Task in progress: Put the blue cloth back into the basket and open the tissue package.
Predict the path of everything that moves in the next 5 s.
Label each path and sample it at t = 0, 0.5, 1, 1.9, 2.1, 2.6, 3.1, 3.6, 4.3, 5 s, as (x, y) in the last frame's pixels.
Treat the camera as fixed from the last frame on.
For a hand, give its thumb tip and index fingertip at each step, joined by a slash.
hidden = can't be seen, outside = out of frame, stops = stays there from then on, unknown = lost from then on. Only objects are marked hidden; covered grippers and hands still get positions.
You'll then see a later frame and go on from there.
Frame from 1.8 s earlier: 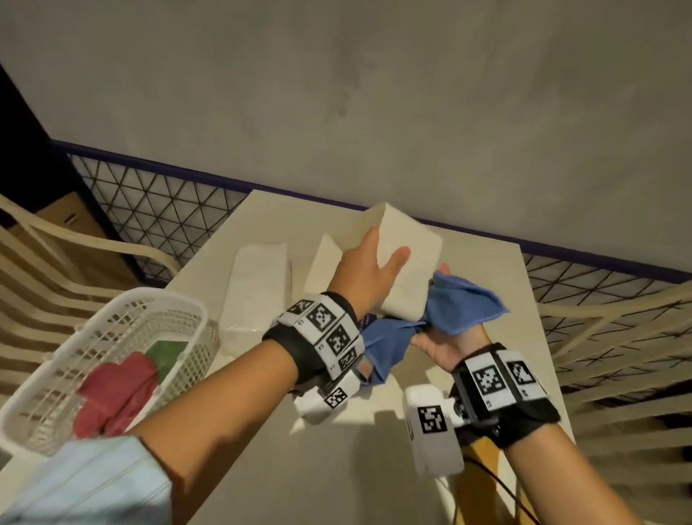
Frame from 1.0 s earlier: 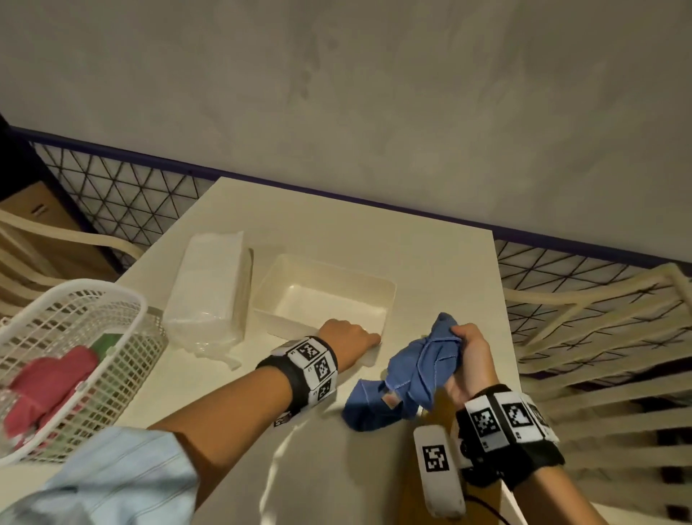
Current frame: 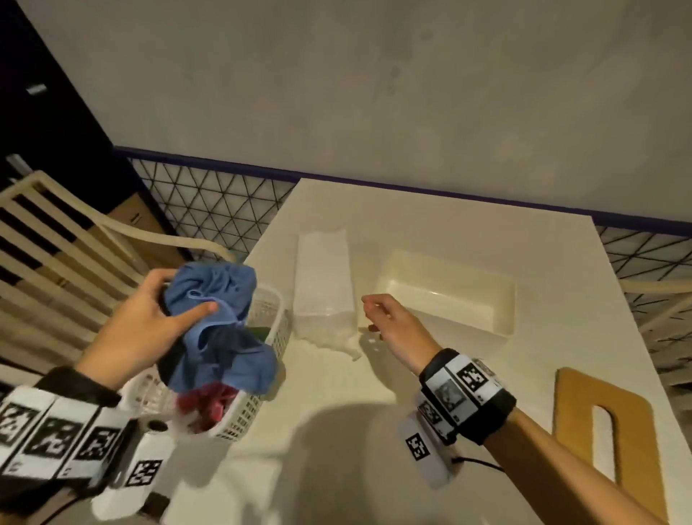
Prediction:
blue cloth: (216, 327) (218, 372) stops
stack of white tissues: (324, 287) (321, 283) (332, 303) (390, 441) (382, 447) (377, 434) (360, 436) (375, 426) (363, 433) (356, 436)
clear plastic tissue wrapper: (324, 291) (321, 287) (333, 308) (397, 445) (390, 450) (394, 438) (365, 435) (382, 423) (367, 435) (361, 437)
left hand: (221, 305)/(201, 277) (278, 272)/(270, 246) (318, 279)/(323, 264) outside/(472, 429) outside/(449, 423) (420, 515)/(413, 383) outside/(458, 433) (407, 499)/(431, 433) (408, 523)/(436, 472) (383, 524)/(413, 418)
right hand: (366, 298)/(357, 292) (344, 300)/(362, 298) (354, 321)/(363, 320) (495, 461)/(502, 432) (527, 484)/(533, 468) (483, 455)/(496, 460) (449, 464)/(446, 436) (458, 454)/(477, 437) (448, 408)/(418, 433) (482, 435)/(471, 445)

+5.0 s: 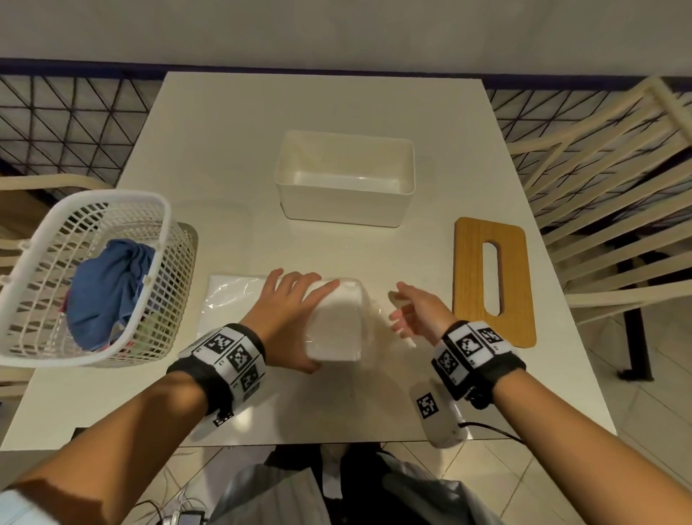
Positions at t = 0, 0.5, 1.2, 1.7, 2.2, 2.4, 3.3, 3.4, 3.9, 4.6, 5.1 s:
stack of white tissues: (283, 316) (285, 315) (284, 308) (284, 292) (284, 291) (283, 292) (280, 293) (281, 292) (281, 289) (274, 292) (275, 289)
clear plastic tissue wrapper: (288, 316) (288, 315) (288, 307) (288, 293) (287, 292) (286, 292) (285, 293) (285, 292) (284, 289) (277, 293) (278, 290)
left hand: (319, 375)/(333, 287) (312, 370)/(331, 287) (328, 356)/(358, 288) (328, 338)/(345, 256) (331, 331)/(344, 254) (337, 346)/(339, 258) (350, 350)/(348, 255) (346, 345)/(345, 253) (333, 346)/(339, 261) (323, 341)/(332, 260) (329, 336)/(332, 257)
right hand: (395, 284)/(389, 297) (370, 288)/(372, 294) (361, 246)/(347, 254) (358, 338)/(362, 323) (349, 341)/(363, 329) (345, 347)/(352, 332) (352, 324)/(360, 321) (355, 322)/(363, 322) (362, 339)/(348, 331) (357, 288)/(361, 290) (353, 284)/(362, 287)

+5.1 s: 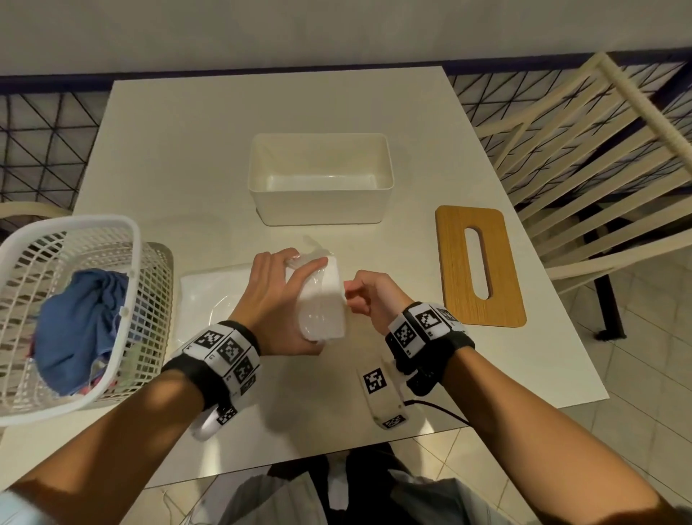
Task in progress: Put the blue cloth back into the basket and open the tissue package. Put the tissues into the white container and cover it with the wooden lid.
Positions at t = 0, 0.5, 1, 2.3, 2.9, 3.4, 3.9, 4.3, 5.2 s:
stack of white tissues: (265, 303) (269, 292) (266, 291) (273, 292) (306, 286) (348, 276) (443, 196) (343, 89) (325, 85)
clear plastic tissue wrapper: (268, 303) (269, 292) (266, 291) (268, 293) (267, 294) (274, 294) (295, 301) (291, 296) (291, 296)
left hand: (327, 343)/(319, 262) (319, 335)/(304, 244) (321, 329)/(302, 245) (181, 302)/(180, 300) (188, 282)/(185, 298) (218, 283)/(205, 290) (223, 282)/(207, 284) (199, 170)/(216, 206) (265, 80)/(274, 95)
right hand: (344, 288)/(354, 289) (342, 284)/(332, 276) (329, 254)/(323, 266) (324, 264)/(325, 281) (347, 259)/(343, 277) (381, 259)/(389, 270) (473, 153)/(492, 161) outside/(399, 37) (392, 82)/(389, 95)

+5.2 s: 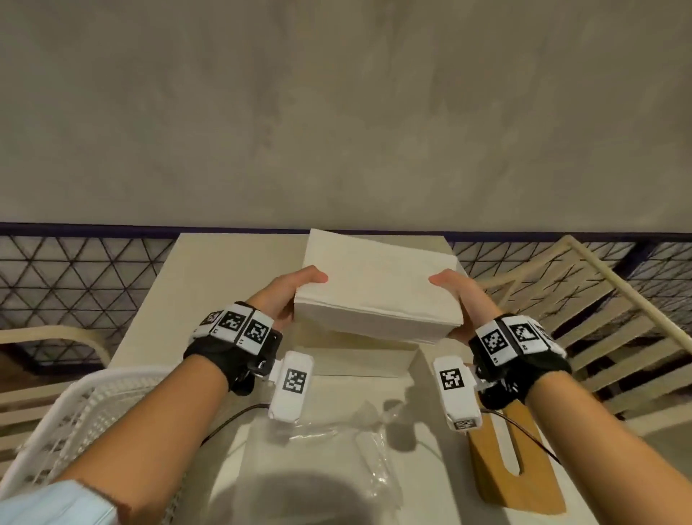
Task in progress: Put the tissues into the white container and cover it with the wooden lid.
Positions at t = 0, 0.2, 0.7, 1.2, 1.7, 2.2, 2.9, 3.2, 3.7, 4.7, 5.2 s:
stack of white tissues: (377, 286) (355, 303) (352, 321) (352, 327) (351, 336) (350, 333) (355, 339) stops
slotted wooden lid: (510, 449) (510, 449) (510, 449) (510, 449) (510, 449) (510, 449) (510, 449) (503, 422) (416, 305) (354, 333) (364, 334)
left hand: (331, 277)/(334, 284) (321, 299)/(317, 308) (331, 314)/(325, 321) (332, 321)/(290, 314) (337, 336)/(297, 308) (299, 351)/(283, 331) (302, 367)/(291, 351) (298, 369)/(290, 353) (302, 372)/(298, 360) (314, 331)/(297, 307) (345, 341)/(318, 310)
right hand: (426, 282)/(422, 289) (394, 278)/(399, 287) (381, 293)/(382, 301) (381, 324)/(407, 315) (366, 334)/(406, 313) (350, 349)/(349, 332) (448, 373)/(452, 367) (462, 445)/(486, 436) (424, 351)/(413, 314) (375, 329)/(376, 302) (395, 322)/(398, 304)

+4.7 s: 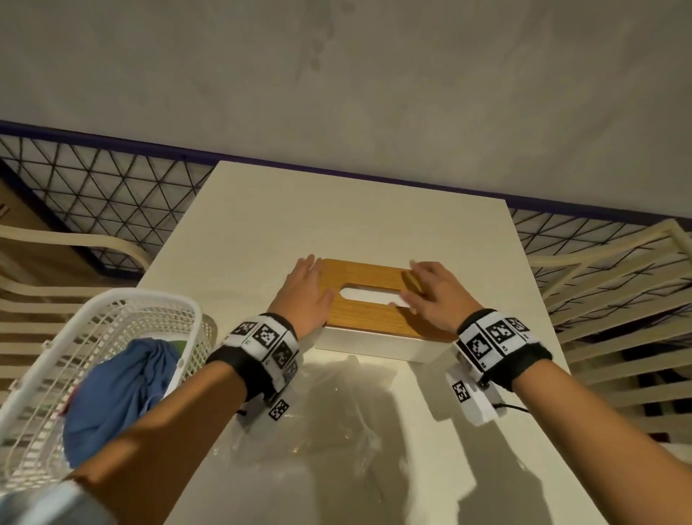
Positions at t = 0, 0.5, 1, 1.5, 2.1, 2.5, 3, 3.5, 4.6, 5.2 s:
stack of white tissues: (371, 297) (371, 297) (371, 297) (371, 297) (371, 297) (371, 297) (371, 297) (390, 298) (392, 289) (383, 286)
slotted wooden lid: (373, 297) (388, 297) (389, 298) (396, 298) (398, 300) (399, 300) (398, 299) (405, 300) (396, 302) (396, 302)
left hand: (332, 286)/(318, 256) (365, 301)/(342, 263) (366, 309)/(341, 266) (367, 297)/(355, 282) (394, 304)/(386, 306) (379, 301)/(377, 304) (378, 301)/(373, 307) (379, 289)/(364, 290) (406, 302)/(375, 281) (376, 265)/(375, 270)
right hand: (399, 296)/(407, 265) (425, 291)/(432, 270) (428, 285)/(431, 267) (437, 290)/(445, 289) (432, 299)/(430, 307) (431, 298)/(427, 306) (433, 298)/(429, 306) (428, 300)/(452, 284) (406, 271)/(397, 272) (396, 285)/(399, 270)

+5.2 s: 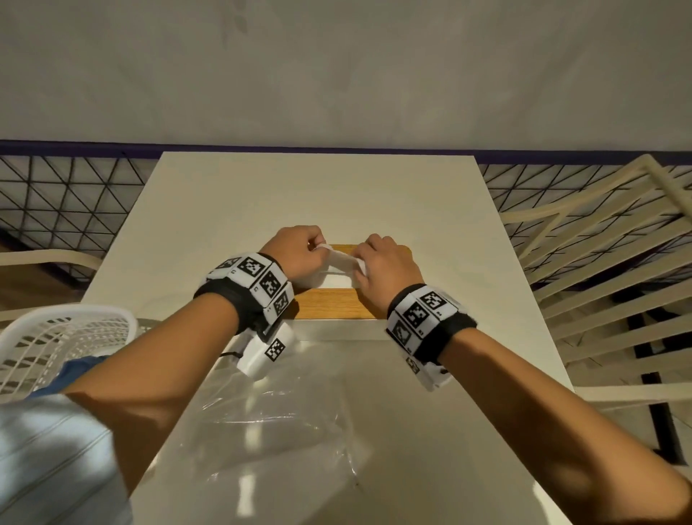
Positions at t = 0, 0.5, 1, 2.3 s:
white plastic container: (338, 329) (338, 329) (338, 329) (313, 288)
stack of white tissues: (339, 266) (344, 270) (348, 264) (311, 231)
slotted wooden lid: (338, 285) (338, 285) (338, 285) (300, 254)
left hand: (326, 245)/(325, 251) (308, 268)/(306, 259) (297, 268)/(304, 267) (252, 282)/(249, 265)
right hand: (349, 264)/(353, 248) (367, 258)/(359, 263) (393, 262)/(411, 278) (368, 261)/(376, 257)

